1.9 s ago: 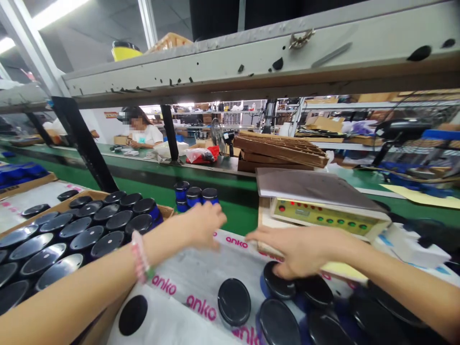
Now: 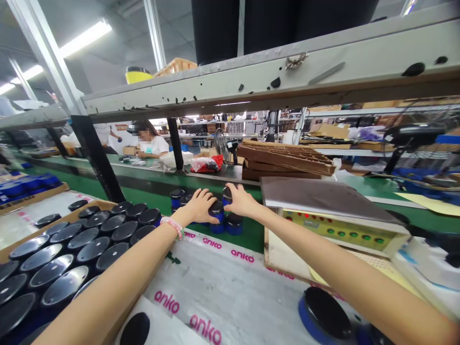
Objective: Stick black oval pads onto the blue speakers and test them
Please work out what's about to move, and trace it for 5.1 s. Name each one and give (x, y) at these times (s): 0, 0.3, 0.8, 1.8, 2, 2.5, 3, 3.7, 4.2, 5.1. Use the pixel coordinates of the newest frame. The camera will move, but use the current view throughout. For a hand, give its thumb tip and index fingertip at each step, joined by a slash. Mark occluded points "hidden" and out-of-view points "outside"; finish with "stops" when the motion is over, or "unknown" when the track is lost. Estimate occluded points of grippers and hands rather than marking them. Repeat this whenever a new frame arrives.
blue speaker with black top: (229, 196) (231, 212) (240, 220) stops
blue speaker with black top: (323, 315) (323, 315) (339, 324) (319, 327) (317, 309) (306, 307) (233, 216) (222, 210) (211, 208) (211, 208)
blue speaker with black top: (374, 336) (374, 336) outside outside outside (433, 336) (262, 231) (238, 214) (226, 211) (226, 211)
blue speaker with black top: hidden hidden outside outside outside outside hidden hidden outside (343, 269)
left hand: (218, 216)/(217, 200) (218, 213)/(218, 191) outside/(361, 314) outside/(348, 302) outside/(342, 290) outside/(324, 299) (242, 223)/(236, 205) (226, 229)/(224, 204) outside (375, 305)/(353, 251)
right hand: (223, 201)/(226, 190) (227, 218)/(228, 200) outside/(378, 322) outside/(341, 310) outside outside/(397, 279) (266, 248)/(259, 212) (242, 236)/(243, 211) outside outside

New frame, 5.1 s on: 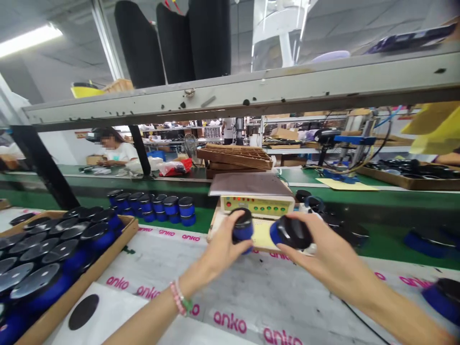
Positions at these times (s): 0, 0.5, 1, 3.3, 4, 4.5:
blue speaker with black top: (242, 226) (197, 209) (193, 209) hidden hidden hidden
blue speaker with black top: (289, 233) (209, 215) (208, 221) hidden hidden hidden
blue speaker with black top: hidden hidden hidden (372, 218) (338, 214) (323, 212)
blue speaker with black top: hidden hidden hidden (419, 241) (419, 241) (393, 226)
left hand: (251, 241)/(243, 212) (205, 218)/(201, 201) (198, 220)/(198, 201) (401, 222)/(382, 217) unknown
right hand: (283, 242)/(285, 218) (213, 221)/(212, 210) (212, 227)/(212, 214) outside outside (388, 227)/(389, 219)

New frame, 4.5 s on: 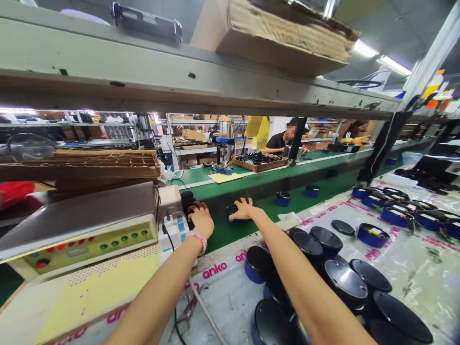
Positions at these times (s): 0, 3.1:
blue speaker with black top: (194, 215) (236, 329)
blue speaker with black top: (233, 212) outside
left hand: (210, 218)/(205, 207) outside/(239, 303)
right hand: (232, 213)/(234, 205) outside/(267, 319)

